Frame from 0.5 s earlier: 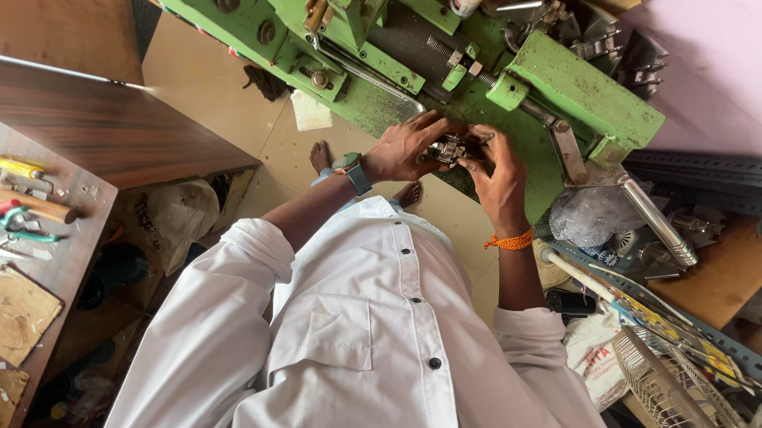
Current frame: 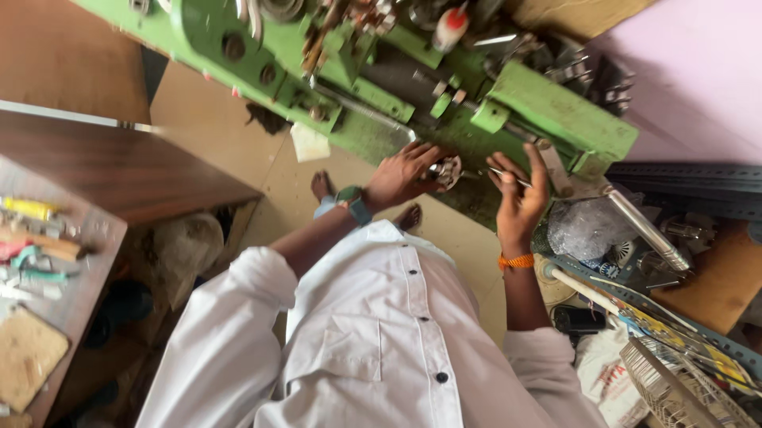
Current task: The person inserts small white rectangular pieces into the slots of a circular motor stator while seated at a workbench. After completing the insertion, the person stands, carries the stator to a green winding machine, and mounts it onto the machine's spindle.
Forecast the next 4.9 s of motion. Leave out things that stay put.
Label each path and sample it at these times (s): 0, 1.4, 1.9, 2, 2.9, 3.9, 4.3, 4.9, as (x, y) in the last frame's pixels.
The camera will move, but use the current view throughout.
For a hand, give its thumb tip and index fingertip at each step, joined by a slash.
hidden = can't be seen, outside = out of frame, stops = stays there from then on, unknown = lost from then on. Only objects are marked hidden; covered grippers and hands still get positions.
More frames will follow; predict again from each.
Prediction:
round metal fixture with blades: (444, 171) (439, 171) (440, 174) (442, 175) (445, 176) (434, 185) (436, 175) (427, 174)
Allen key: (510, 177) (460, 201) (454, 196) (456, 197) (460, 191) hidden hidden (487, 169)
left hand: (445, 190)/(447, 146) (425, 185)/(435, 151) (436, 195)/(447, 158) (436, 195)/(448, 159) (448, 195)/(454, 161) (437, 197)/(435, 168) (435, 192)/(438, 161) (444, 153)/(437, 146)
right hand: (505, 174)/(520, 151) (461, 212)/(451, 207) (459, 208)/(448, 207) (459, 210)/(449, 209) (463, 202)/(446, 205) (449, 204)/(452, 199) (452, 191)/(456, 190) (450, 188)/(443, 188)

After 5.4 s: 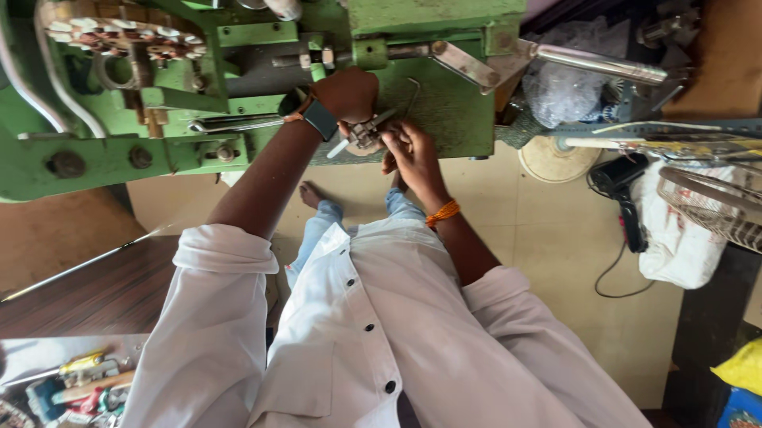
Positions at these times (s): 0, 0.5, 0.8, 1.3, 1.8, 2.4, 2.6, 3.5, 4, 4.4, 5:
folded brown cardboard piece: hidden hidden hidden hidden hidden hidden hidden (554, 119) (516, 228) (555, 236) (549, 262)
left hand: (365, 111)/(363, 111) (370, 110)/(371, 109) (379, 111)/(373, 112) (390, 105)/(377, 99) (312, 193)/(312, 171) (340, 236)/(335, 222) (344, 259)/(340, 247) (350, 258)/(349, 241) (415, 266)/(418, 216) (463, 251)/(450, 195) (536, 220)/(545, 205)
right hand: (383, 136)/(380, 134) (387, 131)/(384, 133) (389, 131)/(385, 130) (388, 129)/(388, 130) (487, 132)/(481, 132) (499, 89)/(503, 91) (503, 64)/(507, 65) (596, 143)/(593, 144) (542, 299)/(547, 290) (542, 322)/(559, 326) (563, 340)/(569, 338)

